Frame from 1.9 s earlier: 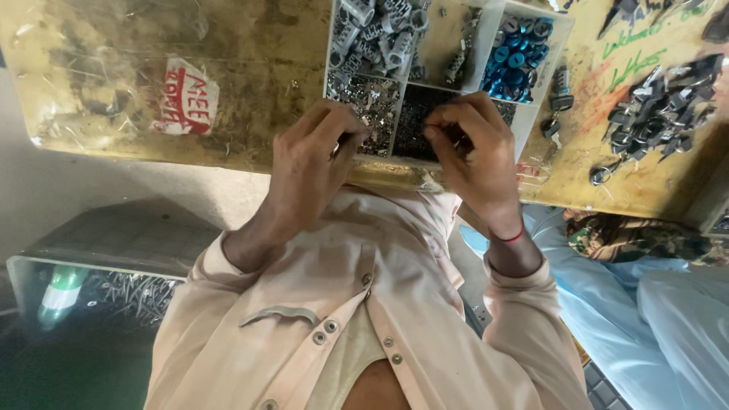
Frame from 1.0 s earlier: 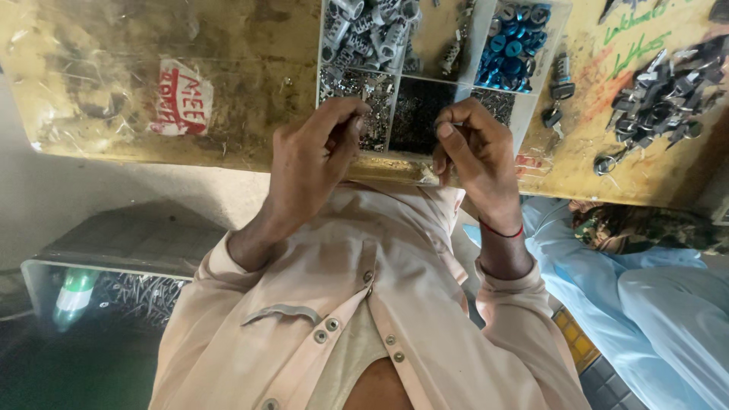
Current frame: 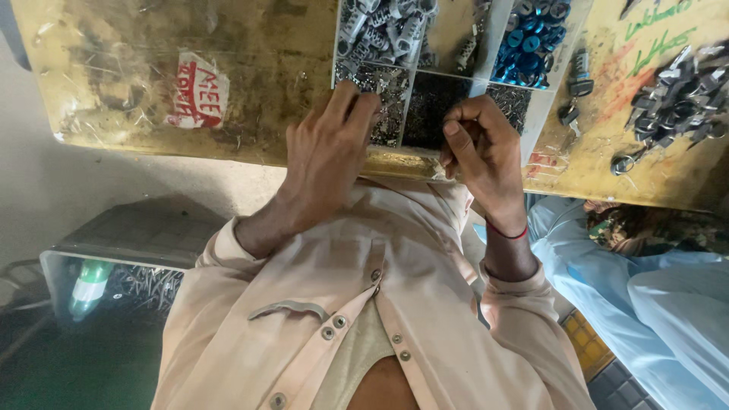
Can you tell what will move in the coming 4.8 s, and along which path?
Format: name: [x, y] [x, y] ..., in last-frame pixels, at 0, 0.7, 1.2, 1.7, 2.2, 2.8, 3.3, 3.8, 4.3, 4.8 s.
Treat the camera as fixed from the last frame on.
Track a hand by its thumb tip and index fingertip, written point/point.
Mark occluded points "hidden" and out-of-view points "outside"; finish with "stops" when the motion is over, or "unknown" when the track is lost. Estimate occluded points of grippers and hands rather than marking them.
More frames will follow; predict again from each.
tiny metal lock shutter assembly: hidden [338, 175] [300, 198] [334, 257] [302, 286] [290, 281] [275, 298] [255, 289] [249, 313] [251, 317]
left hand: [370, 123]/[371, 111] [335, 183]/[331, 167] [296, 199]/[294, 193] [322, 256]/[324, 247] [298, 286]/[298, 277] [286, 281]/[287, 276] [263, 304]/[266, 298] [252, 294]/[254, 287] [233, 322]/[244, 315] [234, 325]/[243, 317]
right hand: [449, 121]/[451, 123] [391, 177]/[390, 178] [367, 205]/[369, 204] [341, 258]/[336, 255] [306, 288]/[321, 274] [359, 257]/[361, 257] [284, 303]/[286, 298] [265, 300]/[255, 300] [262, 311]/[254, 307] [263, 314]/[264, 303]

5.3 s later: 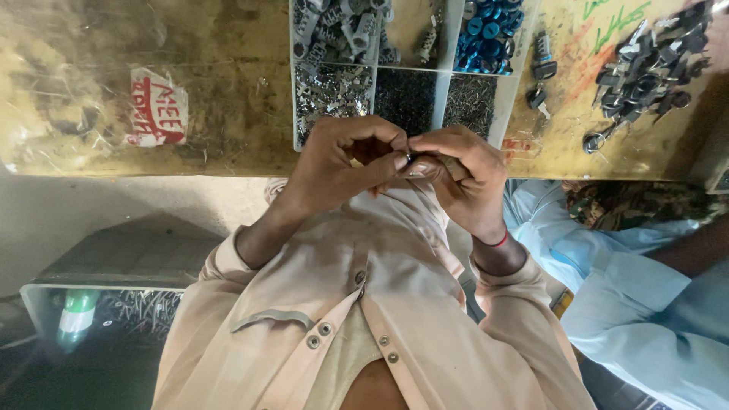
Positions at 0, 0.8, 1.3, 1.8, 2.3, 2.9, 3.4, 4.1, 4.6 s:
grey metal lock cylinder: [428, 43] [428, 43] [428, 43] [428, 43] [414, 84] [398, 131] [380, 133] [380, 126] [381, 125]
tiny metal lock shutter assembly: [408, 156] [403, 130] [391, 131] [386, 131] [390, 133] [382, 128] hidden hidden hidden
left hand: [401, 159]/[404, 150] [397, 128]/[399, 127] [383, 132]/[390, 130] [376, 129]/[381, 128] [381, 137]/[383, 132] [381, 132]/[373, 132] [368, 139]/[356, 140] [372, 136]/[371, 119] [376, 130]/[376, 121]
right hand: [422, 157]/[419, 144] [414, 131]/[417, 129] [402, 141]/[399, 127] [435, 18]/[432, 7] [435, 48]/[407, 21] [410, 132]/[400, 111] [413, 136]/[382, 119] [387, 138]/[384, 102] outside

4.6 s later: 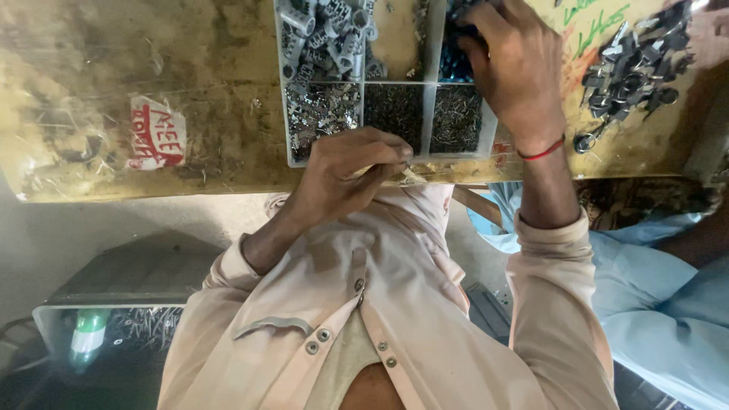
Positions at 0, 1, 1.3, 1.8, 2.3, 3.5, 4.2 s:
lock cylinder with a pair of black-headed keys: [531, 83] [531, 83] [531, 83] [531, 88] [536, 50] [493, 83] [537, 79]
grey metal lock cylinder: [400, 159] [407, 145] [400, 159] [408, 137] [405, 134] [424, 120] [507, 106]
blue lock cap: hidden [414, 143] [416, 142] [418, 139] [420, 135] [437, 121] hidden
left hand: [396, 166]/[397, 159] [395, 171]/[404, 155] [399, 165]/[420, 130] [409, 143]/[424, 122] [414, 146]/[421, 118] [425, 131]/[437, 99] [429, 136]/[423, 138]
right hand: [476, 42]/[480, 34] [426, 139]/[434, 135] [415, 157]/[430, 130] [529, 104]/[547, 90] [527, 83]/[533, 77] [474, 118]/[509, 102] [480, 123]/[509, 34]

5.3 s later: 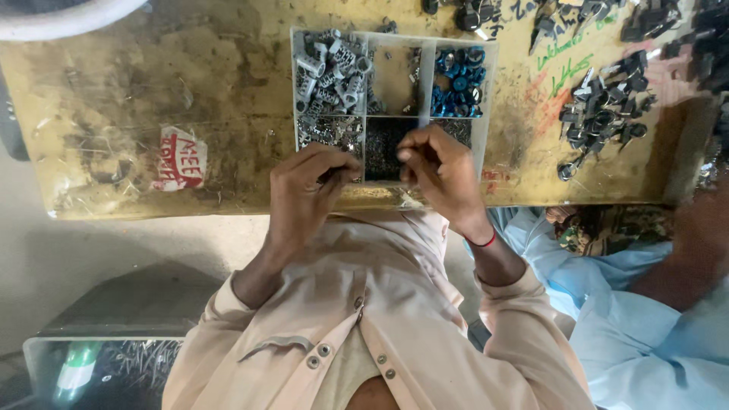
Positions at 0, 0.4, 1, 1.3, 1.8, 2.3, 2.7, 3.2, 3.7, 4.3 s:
second tiny metal lock shutter assembly: hidden [402, 166] [405, 165] [401, 171] [391, 178] [395, 175] [399, 180] [398, 190] [410, 195] [409, 198]
left hand: [353, 170]/[355, 160] [391, 168]/[393, 159] [393, 168]/[398, 155] [389, 176]/[393, 162] [383, 182]/[386, 167] [382, 180]/[386, 164] [388, 184]/[393, 169] [389, 194]/[394, 182] [400, 196]/[403, 183] [404, 200]/[408, 189]
right hand: [402, 150]/[405, 147] [418, 160]/[405, 163] [416, 162]/[406, 172] [410, 165]/[403, 174] [401, 174]/[403, 169] [411, 175]/[406, 173] [409, 181]/[406, 181] [419, 180]/[417, 172] [413, 195]/[427, 177] [457, 177]/[460, 173]

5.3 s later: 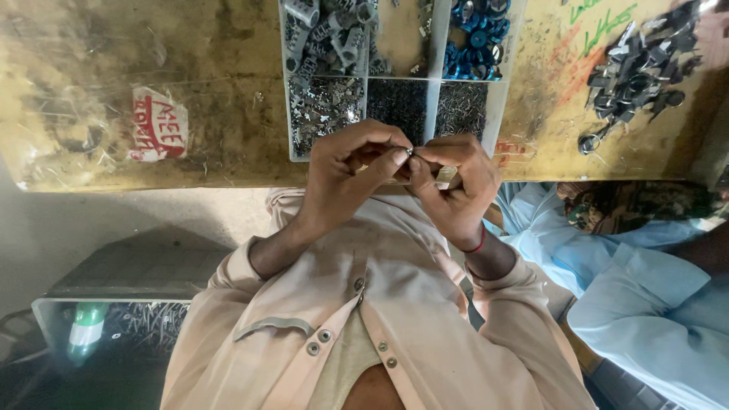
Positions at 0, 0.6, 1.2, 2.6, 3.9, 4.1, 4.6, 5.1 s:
second grey metal lock cylinder: hidden hidden hidden [405, 152] [410, 162] [392, 150] [388, 136] [399, 144]
second tiny metal lock shutter assembly: [410, 151] [405, 155] [389, 171] hidden hidden hidden hidden hidden
left hand: [397, 155]/[402, 146] [397, 156]/[400, 146] [381, 173]/[386, 164] [394, 158]/[386, 155] [408, 183]/[409, 151] [386, 157]/[388, 137] [379, 137]/[390, 128] [387, 168]/[404, 153]
right hand: [414, 156]/[429, 151] [414, 153]/[417, 150] [367, 85]/[364, 57] [435, 154]/[409, 143] [408, 178]/[417, 159] [406, 179]/[409, 152] [480, 6]/[480, 11] [428, 155]/[417, 132]

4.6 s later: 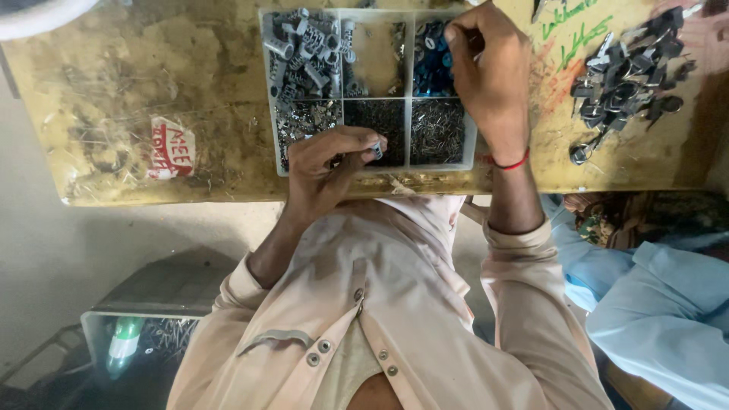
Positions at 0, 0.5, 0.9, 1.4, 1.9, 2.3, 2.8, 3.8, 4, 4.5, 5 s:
second grey metal lock cylinder: [376, 149] [386, 157] [389, 160] [360, 160] [359, 144] [367, 141] [370, 139] [492, 40] stops
second blue lock cap: hidden [401, 151] [398, 159] [367, 163] [370, 147] [375, 141] [378, 140] [491, 57] stops
pair of black-headed keys: hidden hidden hidden hidden outside [393, 135] [394, 134] [491, 83] stops
left hand: [365, 150]/[372, 141] [373, 178]/[383, 162] [373, 187]/[381, 167] [354, 165]/[361, 136] [356, 153]/[356, 123] [347, 154]/[360, 114] [359, 151]/[367, 117] [296, 150]/[293, 122] [330, 217]/[283, 128] [326, 216]/[286, 147] [289, 134]/[286, 124]
right hand: [452, 29]/[453, 34] [410, 164]/[396, 143] [404, 157]/[403, 147] [360, 163]/[354, 122] outside [407, 140]/[400, 120] [407, 143]/[400, 112] [356, 137]/[358, 125] [351, 139]/[356, 123] [356, 133]/[355, 121] [362, 127]/[357, 115]

